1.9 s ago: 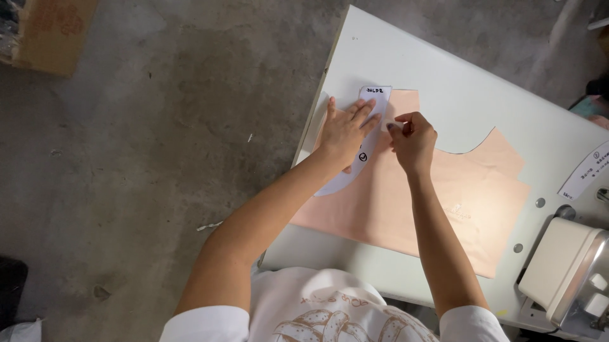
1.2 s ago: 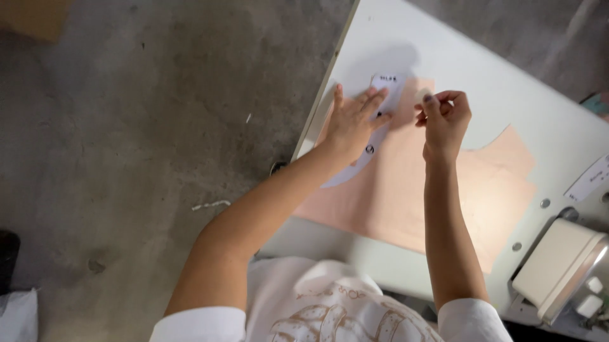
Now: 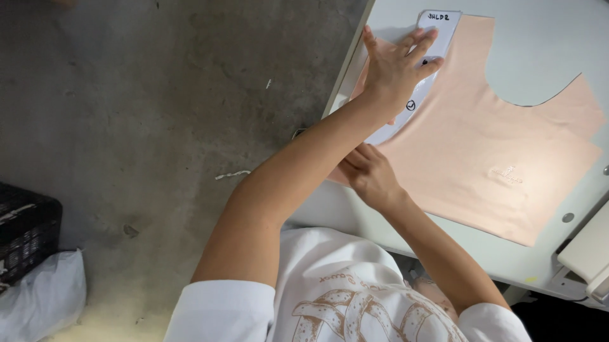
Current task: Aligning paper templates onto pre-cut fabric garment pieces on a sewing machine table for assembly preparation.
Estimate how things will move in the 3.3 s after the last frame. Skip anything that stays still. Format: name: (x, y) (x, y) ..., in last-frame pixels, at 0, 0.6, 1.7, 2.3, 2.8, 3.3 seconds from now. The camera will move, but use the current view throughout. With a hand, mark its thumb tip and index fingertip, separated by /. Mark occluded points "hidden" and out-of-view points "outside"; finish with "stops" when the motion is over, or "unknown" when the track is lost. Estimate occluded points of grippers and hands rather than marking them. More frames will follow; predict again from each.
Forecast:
curved white paper template: (411, 95) (409, 96) (604, 301) outside (449, 337) outside
peach fabric garment piece: (471, 152) (471, 152) outside outside outside outside
left hand: (387, 129)/(441, 59) (393, 120)/(421, 80) (555, 333)/(550, 303) outside (442, 335)/(454, 336) outside
right hand: (345, 156)/(343, 164) (478, 202)/(469, 197) outside outside outside outside

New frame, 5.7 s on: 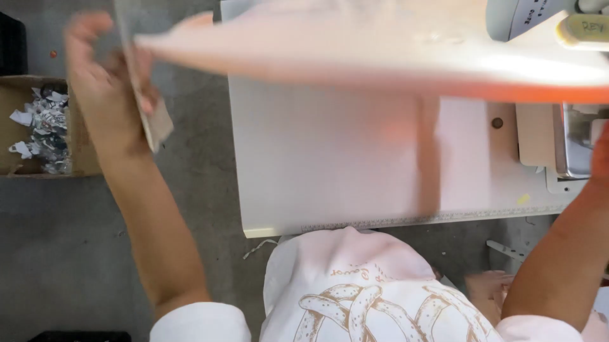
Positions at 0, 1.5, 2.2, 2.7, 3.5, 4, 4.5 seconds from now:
curved white paper template: (136, 76) (274, 190) (386, 125) (428, 117) (438, 109) stops
peach fabric garment piece: (381, 48) (373, 134) (354, 134) stops
left hand: (144, 44)/(121, 28) (255, 186)/(242, 187) (371, 92)/(404, 93) (420, 68)/(415, 58) (448, 89)/(446, 67) (455, 111)/(450, 69) (458, 114)/(443, 73)

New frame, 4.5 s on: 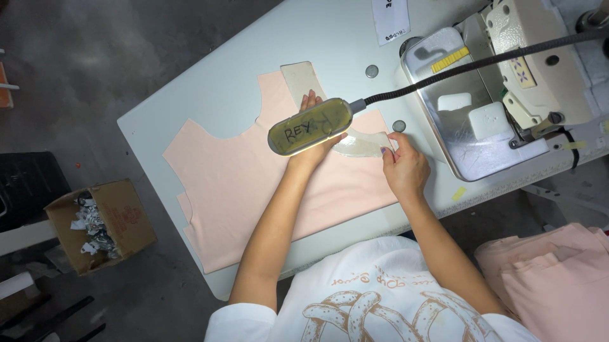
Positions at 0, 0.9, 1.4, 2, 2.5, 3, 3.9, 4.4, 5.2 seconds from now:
curved white paper template: (328, 133) (331, 128) (344, 124) (344, 120) (344, 117) (338, 118) (312, 144) (209, 203) (189, 197)
white tailor's chalk: hidden (360, 161) (313, 98) (334, 123) (351, 143) hidden hidden hidden hidden
left hand: (350, 135)/(320, 99) (359, 150)/(321, 98) (356, 141)/(328, 102) (363, 151)/(328, 101) (334, 105)/(333, 94) (327, 104)/(332, 94) (216, 233)/(207, 224) (202, 251)/(207, 254) (222, 256)/(196, 240)
right hand: (387, 151)/(390, 138) (373, 162)/(367, 164) (320, 105)/(312, 93) (286, 60)/(280, 57) (352, 147)/(351, 143) (349, 158)/(342, 149) (329, 155)/(326, 154) (214, 175)/(214, 167) (194, 174)/(193, 165)

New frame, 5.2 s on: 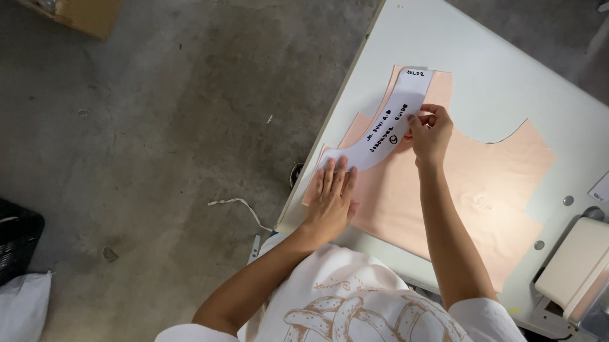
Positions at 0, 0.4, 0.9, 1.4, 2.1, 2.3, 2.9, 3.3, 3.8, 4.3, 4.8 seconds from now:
white tailor's chalk: hidden hidden hidden (443, 116) (420, 96) (432, 64) (403, 139) (380, 166) (376, 161) (371, 172) (367, 183)
left hand: (356, 204)/(354, 168) (356, 207)/(355, 169) (371, 150)/(397, 120) (367, 157)/(399, 115) (366, 156)/(402, 105) (371, 144)/(405, 103) (379, 146)/(407, 109) (378, 148)/(407, 110) (336, 167)/(371, 137) (335, 164)/(368, 139) (342, 169)/(371, 130)
right hand: (412, 115)/(420, 107) (412, 113)/(422, 99) (407, 114)/(418, 96) (437, 121)/(440, 112) (420, 102)/(425, 93) (435, 69)/(435, 63) (414, 141)/(408, 139) (384, 171)/(377, 169) (381, 164)/(379, 159) (343, 173)/(341, 172) (370, 188)/(366, 181)

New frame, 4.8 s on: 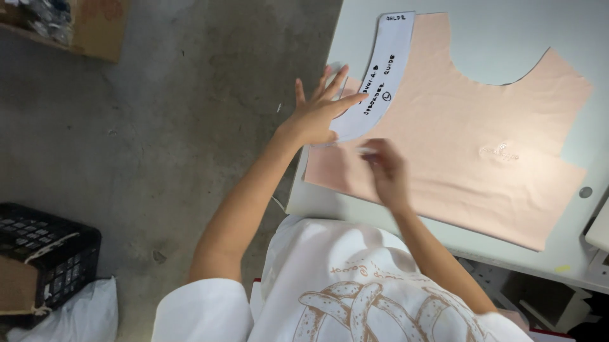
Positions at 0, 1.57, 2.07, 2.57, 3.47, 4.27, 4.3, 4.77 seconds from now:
curved white paper template: (383, 85) outside outside (488, 273) (449, 332) outside outside outside
white tailor's chalk: (366, 152) outside outside hidden hidden hidden hidden hidden
peach fabric garment piece: (452, 143) outside outside outside stops
peach fabric garment piece: hidden (371, 338) (371, 338) (371, 338) outside outside outside outside
left hand: (340, 142)/(364, 96) outside outside (457, 277)/(452, 273) outside/(421, 338) outside outside outside
right hand: (371, 157)/(365, 150) outside outside outside (373, 336)/(371, 334) outside outside outside

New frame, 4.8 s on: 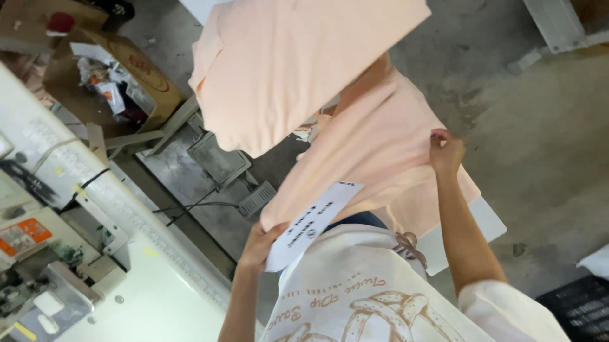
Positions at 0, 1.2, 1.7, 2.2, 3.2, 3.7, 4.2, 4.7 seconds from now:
curved white paper template: (310, 223) outside outside outside outside outside outside outside
peach fabric garment piece: (366, 152) outside outside outside outside outside outside outside
left hand: (292, 225)/(289, 225) outside outside outside outside outside outside outside
right hand: (432, 137)/(431, 132) (42, 212)/(53, 209) (28, 312)/(28, 316) (153, 282)/(146, 281) outside (144, 266)/(147, 270) (167, 299)/(151, 288) outside

